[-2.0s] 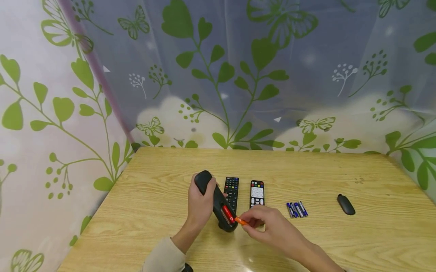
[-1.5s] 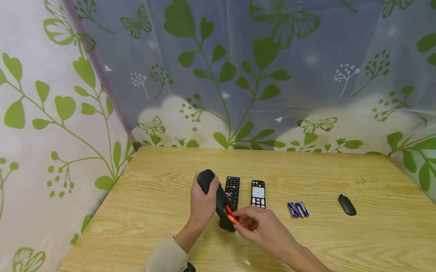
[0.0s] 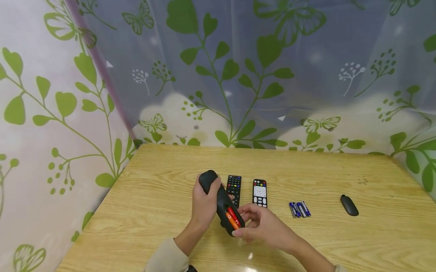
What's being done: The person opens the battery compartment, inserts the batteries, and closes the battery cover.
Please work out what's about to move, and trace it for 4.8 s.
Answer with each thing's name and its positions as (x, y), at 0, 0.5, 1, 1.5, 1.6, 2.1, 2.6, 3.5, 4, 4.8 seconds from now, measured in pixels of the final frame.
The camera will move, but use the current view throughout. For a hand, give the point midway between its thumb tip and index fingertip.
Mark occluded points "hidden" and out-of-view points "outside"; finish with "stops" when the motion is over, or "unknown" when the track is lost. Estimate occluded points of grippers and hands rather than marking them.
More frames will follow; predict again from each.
right hand: (235, 217) (234, 222) (234, 220) (232, 216) (232, 215) (235, 214) (254, 204) (338, 185) (334, 194) (333, 191)

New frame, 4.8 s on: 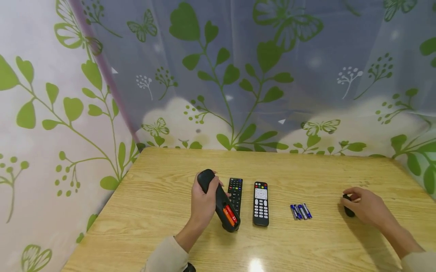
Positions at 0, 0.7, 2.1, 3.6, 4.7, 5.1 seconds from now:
rounded black remote control: (219, 200) (220, 201) (222, 202) (225, 205) stops
rounded black battery cover: (348, 206) (318, 199) (239, 209) (237, 218) stops
left hand: (217, 172) (218, 173) (220, 174) (224, 177) stops
right hand: (334, 193) (306, 186) (233, 206) (230, 212) stops

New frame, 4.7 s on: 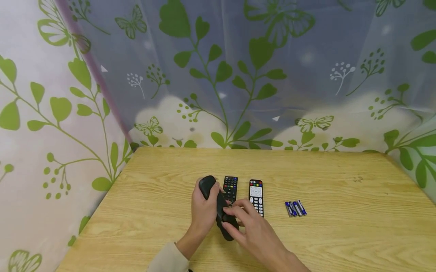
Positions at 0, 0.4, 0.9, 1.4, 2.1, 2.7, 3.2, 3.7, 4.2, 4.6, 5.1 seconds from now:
rounded black remote control: (219, 207) (219, 207) (215, 204) (218, 207) (220, 208) (206, 205) (196, 195) (194, 192) (189, 194) (189, 196) (189, 198)
rounded black battery cover: (229, 220) (228, 221) (228, 220) (230, 224) (231, 224) (216, 219) hidden hidden hidden hidden hidden
left hand: (218, 178) (218, 178) (214, 175) (217, 177) (219, 177) (206, 172) (196, 163) (201, 164) (197, 168) (197, 172) (197, 174)
right hand: (223, 214) (223, 211) (227, 203) (225, 211) (228, 210) (254, 194) (298, 176) (318, 177) (319, 179) (318, 180) (317, 183)

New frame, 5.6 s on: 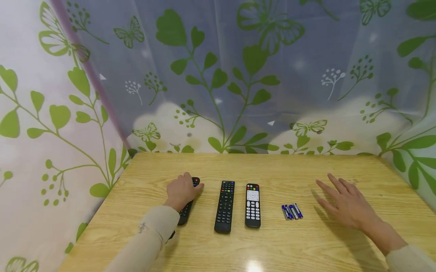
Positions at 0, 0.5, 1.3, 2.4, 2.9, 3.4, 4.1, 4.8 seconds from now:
long rectangular black remote control: (225, 206) (225, 206) (225, 206) (225, 206) (225, 206) (223, 208) (222, 206) (216, 195)
left hand: (196, 181) (197, 183) (204, 174) (225, 182) (228, 183) (229, 189) (227, 190) (219, 172)
right hand: (312, 188) (312, 187) (309, 186) (262, 194) (251, 197) (246, 201) stops

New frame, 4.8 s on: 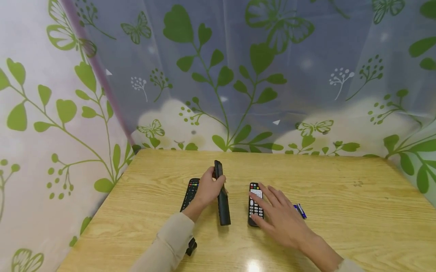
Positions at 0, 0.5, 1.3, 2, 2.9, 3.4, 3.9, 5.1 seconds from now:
long rectangular black remote control: (222, 193) (226, 191) (231, 187) (233, 190) (238, 196) (235, 197) (230, 193) (228, 196)
rectangular black battery cover: hidden (232, 213) (238, 211) (239, 213) (241, 219) (240, 219) (242, 213) (263, 194)
left hand: (223, 170) (227, 166) (230, 163) (234, 167) (241, 174) (235, 174) (228, 170) (227, 172)
right hand: (249, 200) (248, 195) (245, 194) (239, 197) (238, 206) (238, 206) (238, 199) (259, 191)

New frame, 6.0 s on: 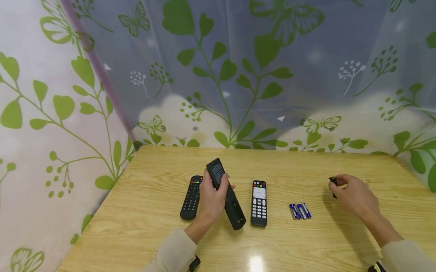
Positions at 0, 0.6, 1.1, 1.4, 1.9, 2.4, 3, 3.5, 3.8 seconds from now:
rectangular black battery cover: (334, 187) (348, 190) (347, 194) (347, 194) (349, 199) stops
right hand: (324, 178) (338, 186) (337, 190) (338, 189) (329, 186) (301, 197) (297, 200) stops

